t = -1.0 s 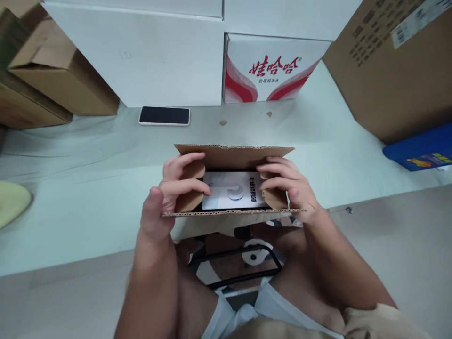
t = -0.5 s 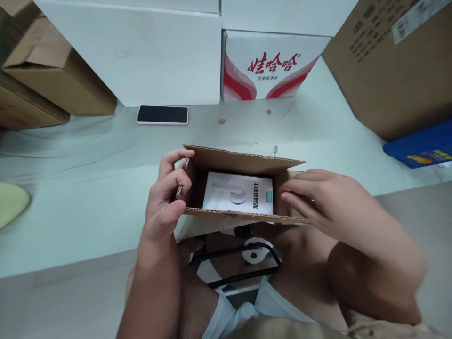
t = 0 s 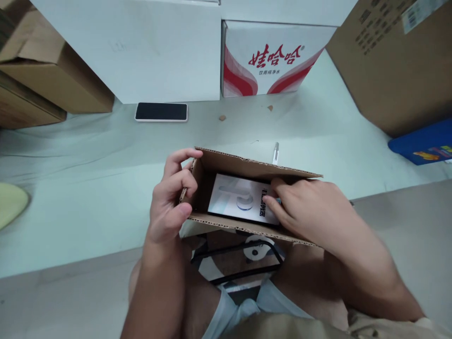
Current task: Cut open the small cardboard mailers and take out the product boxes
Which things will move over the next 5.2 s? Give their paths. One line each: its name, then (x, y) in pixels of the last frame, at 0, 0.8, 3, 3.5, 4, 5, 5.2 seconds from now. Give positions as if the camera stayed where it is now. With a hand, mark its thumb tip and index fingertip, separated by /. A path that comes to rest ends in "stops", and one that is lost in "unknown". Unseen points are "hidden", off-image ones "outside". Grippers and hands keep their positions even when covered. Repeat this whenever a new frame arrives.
brown cardboard mailer: (249, 196) (262, 196) (96, 159) stops
white and teal lint remover box: (244, 200) (236, 200) (278, 162) (244, 201) (217, 161) (253, 99) (315, 117)
left hand: (197, 206)/(187, 204) (197, 207)/(182, 211) outside (185, 177)/(205, 178) (225, 178)/(211, 158) (241, 125)/(224, 112) (231, 165)/(226, 175)
right hand: (271, 192)/(283, 202) (258, 205)/(263, 198) (324, 156)/(314, 119) (274, 161)/(259, 147) (230, 170)/(233, 159) (261, 107)/(265, 104) (321, 121)/(321, 121)

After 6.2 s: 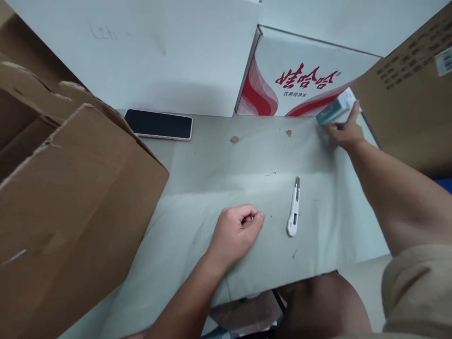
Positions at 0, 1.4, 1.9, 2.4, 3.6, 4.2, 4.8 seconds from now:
brown cardboard mailer: (71, 207) (224, 119) (408, 157) (376, 109) (357, 109) stops
white and teal lint remover box: (337, 109) hidden (374, 128) hidden hidden hidden hidden
brown cardboard mailer: (25, 47) (25, 47) (25, 47) (25, 47) (16, 66) (147, 195) (251, 210)
white utility knife: (294, 207) (294, 207) (294, 207) (294, 207) (294, 207) (294, 207) (292, 238)
left hand: (263, 215)/(250, 231) (258, 271)/(248, 293) (261, 256)/(243, 289) (254, 230)/(234, 255) (195, 260)/(198, 276) outside/(9, 261) (198, 259)/(183, 193)
right hand: (323, 131)/(355, 106) (321, 174)/(319, 153) outside/(440, 179) (425, 94)/(385, 106) outside (217, 220)/(195, 198) (290, 225)/(293, 214)

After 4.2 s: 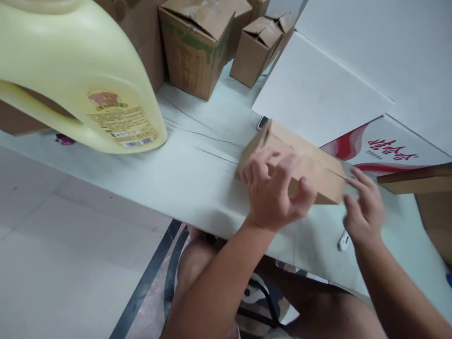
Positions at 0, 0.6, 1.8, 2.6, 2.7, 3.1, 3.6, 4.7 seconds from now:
brown cardboard mailer: (297, 165) (362, 208) (378, 220) stops
white utility knife: (344, 240) (337, 248) outside outside outside outside hidden outside
left hand: (308, 178)/(299, 161) (341, 204)/(341, 171) (357, 210)/(340, 186) (346, 215)/(343, 186) (348, 215)/(343, 185) (349, 211)/(341, 185) (347, 212)/(343, 184) (351, 215)/(345, 184)
right hand: (339, 194)/(336, 177) (341, 236)/(341, 232) (439, 250)/(434, 239) (427, 248)/(441, 246) (430, 249)/(440, 246) (411, 242)/(410, 239) unknown

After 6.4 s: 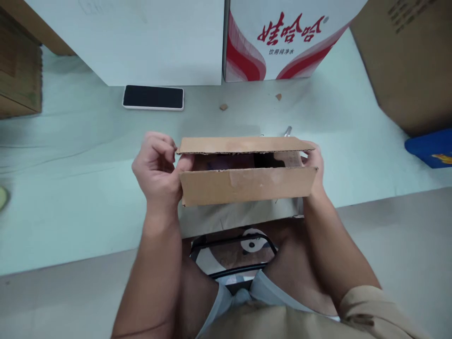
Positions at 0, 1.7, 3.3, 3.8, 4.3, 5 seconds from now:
brown cardboard mailer: (246, 170) (253, 208) (256, 183) (53, 174) (36, 144) (36, 144)
pink illustrated product box: (230, 162) (219, 209) hidden hidden (258, 191) outside
left hand: (195, 152)/(173, 165) (181, 206)/(165, 205) (134, 192)/(104, 190) unknown
right hand: (296, 152)/(294, 149) (250, 267)/(216, 253) unknown

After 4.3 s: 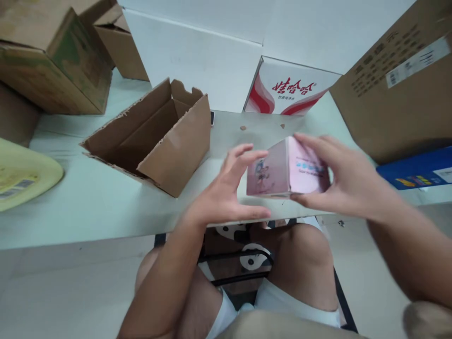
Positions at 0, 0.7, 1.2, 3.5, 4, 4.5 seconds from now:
brown cardboard mailer: (155, 137) (155, 137) (155, 137) (184, 149) (363, 121) (353, 113)
pink illustrated product box: (288, 168) (324, 43) (321, 85) hidden (286, 104) hidden
left hand: (270, 217)/(262, 162) (315, 62)/(280, 36) (315, 98)/(285, 79) (237, 177)/(238, 186) (241, 178)/(231, 183) (240, 156)/(229, 165)
right hand: (289, 187)/(290, 136) (331, 69)/(325, 43) (321, 114)/(320, 98) (208, 124)/(212, 115) (385, 150)/(386, 144) unknown

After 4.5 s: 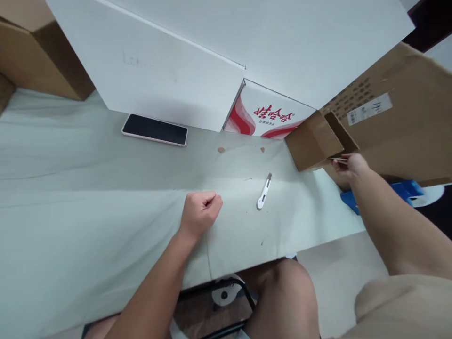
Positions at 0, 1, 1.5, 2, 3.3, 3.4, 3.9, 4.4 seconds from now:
brown cardboard mailer: (332, 151) (316, 136) (316, 136) (316, 136) (316, 136) (316, 136) (316, 136) hidden
white utility knife: (264, 191) (264, 191) (264, 191) (264, 191) (264, 191) (264, 191) (269, 190) (367, 197)
brown cardboard mailer with clear tape: (44, 52) (44, 52) (36, 58) (194, 219) (223, 225) (226, 228) (235, 230) (260, 233)
left hand: (218, 197)/(202, 210) (127, 216)/(105, 244) (69, 219)/(43, 256) (9, 259)/(26, 238) (202, 290)/(185, 243) (208, 296)/(189, 246) (217, 313)/(195, 251) (247, 314)/(225, 252)

